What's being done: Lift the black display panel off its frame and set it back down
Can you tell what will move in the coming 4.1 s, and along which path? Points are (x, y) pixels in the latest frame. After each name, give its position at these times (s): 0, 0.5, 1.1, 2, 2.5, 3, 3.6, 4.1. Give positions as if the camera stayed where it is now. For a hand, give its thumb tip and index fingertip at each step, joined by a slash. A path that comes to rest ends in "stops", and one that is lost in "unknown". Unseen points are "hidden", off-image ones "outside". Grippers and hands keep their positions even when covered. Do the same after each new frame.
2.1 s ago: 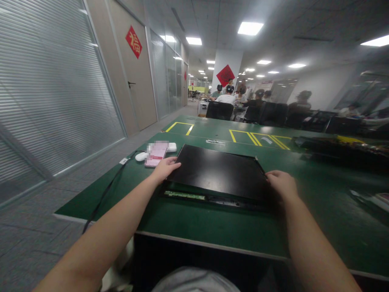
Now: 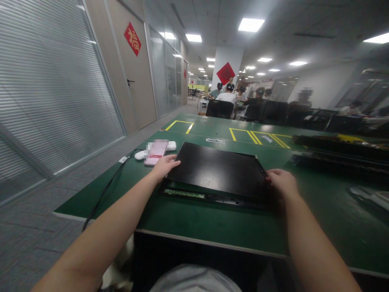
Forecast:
left hand: (183, 163)/(182, 158) (183, 163)/(181, 157) (183, 163)/(181, 156) (181, 168)/(181, 167) stops
right hand: (269, 175)/(266, 174) (268, 180)/(262, 177) (269, 184)/(262, 176) stops

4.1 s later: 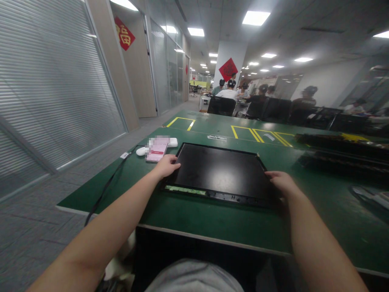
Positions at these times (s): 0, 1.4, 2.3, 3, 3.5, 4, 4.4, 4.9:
left hand: (182, 165)/(181, 165) (184, 185)/(190, 169) (181, 184)/(191, 170) (181, 166)/(178, 160) (174, 163)/(179, 161) stops

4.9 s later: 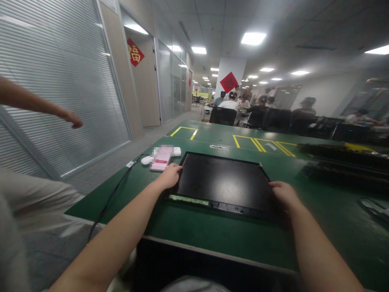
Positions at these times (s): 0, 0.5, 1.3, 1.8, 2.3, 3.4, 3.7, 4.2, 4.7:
black display panel: (224, 178) (224, 179) (223, 179) (223, 179) (223, 176) (222, 175) (222, 174) (223, 170) (228, 164)
left hand: (176, 173)/(182, 168) (176, 173)/(182, 172) (176, 173)/(182, 166) (176, 173)/(184, 165) (180, 170)/(182, 162) (186, 170)/(186, 161) (186, 168)/(186, 159) (188, 166)/(190, 153) (182, 160)/(183, 148)
right hand: (273, 192)/(267, 186) (274, 192)/(267, 185) (273, 192)/(267, 185) (273, 192)/(267, 186) (272, 191)/(265, 186) (272, 191)/(266, 185) (272, 191)/(265, 185) (271, 184)/(268, 181) (278, 173)/(274, 169)

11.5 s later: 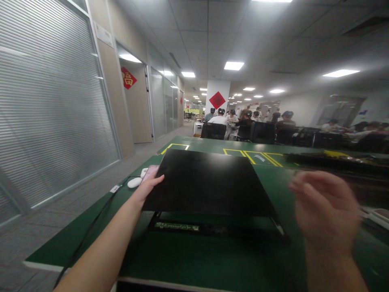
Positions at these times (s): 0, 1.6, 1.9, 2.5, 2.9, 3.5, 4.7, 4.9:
black display panel: (208, 179) (207, 179) (206, 180) (205, 178) (207, 177) (206, 186) (211, 191) (212, 192)
left hand: (169, 177)/(168, 165) (168, 177)/(167, 166) (168, 177)/(167, 165) (170, 177)/(168, 166) (170, 177)/(169, 166) (169, 181)/(170, 172) (174, 189)/(173, 181) (174, 189)/(174, 183)

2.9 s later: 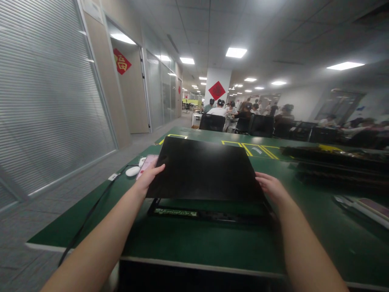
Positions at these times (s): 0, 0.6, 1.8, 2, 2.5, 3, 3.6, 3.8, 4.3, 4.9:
black display panel: (205, 167) (204, 176) (209, 181) (210, 182) stops
left hand: (169, 166)/(168, 156) (167, 170)/(169, 161) (173, 178)/(171, 170) (173, 178)/(173, 172) (175, 181)/(176, 171) (175, 180)/(175, 171) (174, 180)/(176, 172) (175, 180)/(178, 171) (176, 180)/(178, 172) (175, 180)/(174, 173)
right hand: (254, 180)/(253, 175) (251, 186)/(251, 183) (261, 182)/(260, 182) (261, 182)/(261, 182) (262, 184)/(262, 183) (263, 186)/(261, 184) (261, 187)/(260, 186) stops

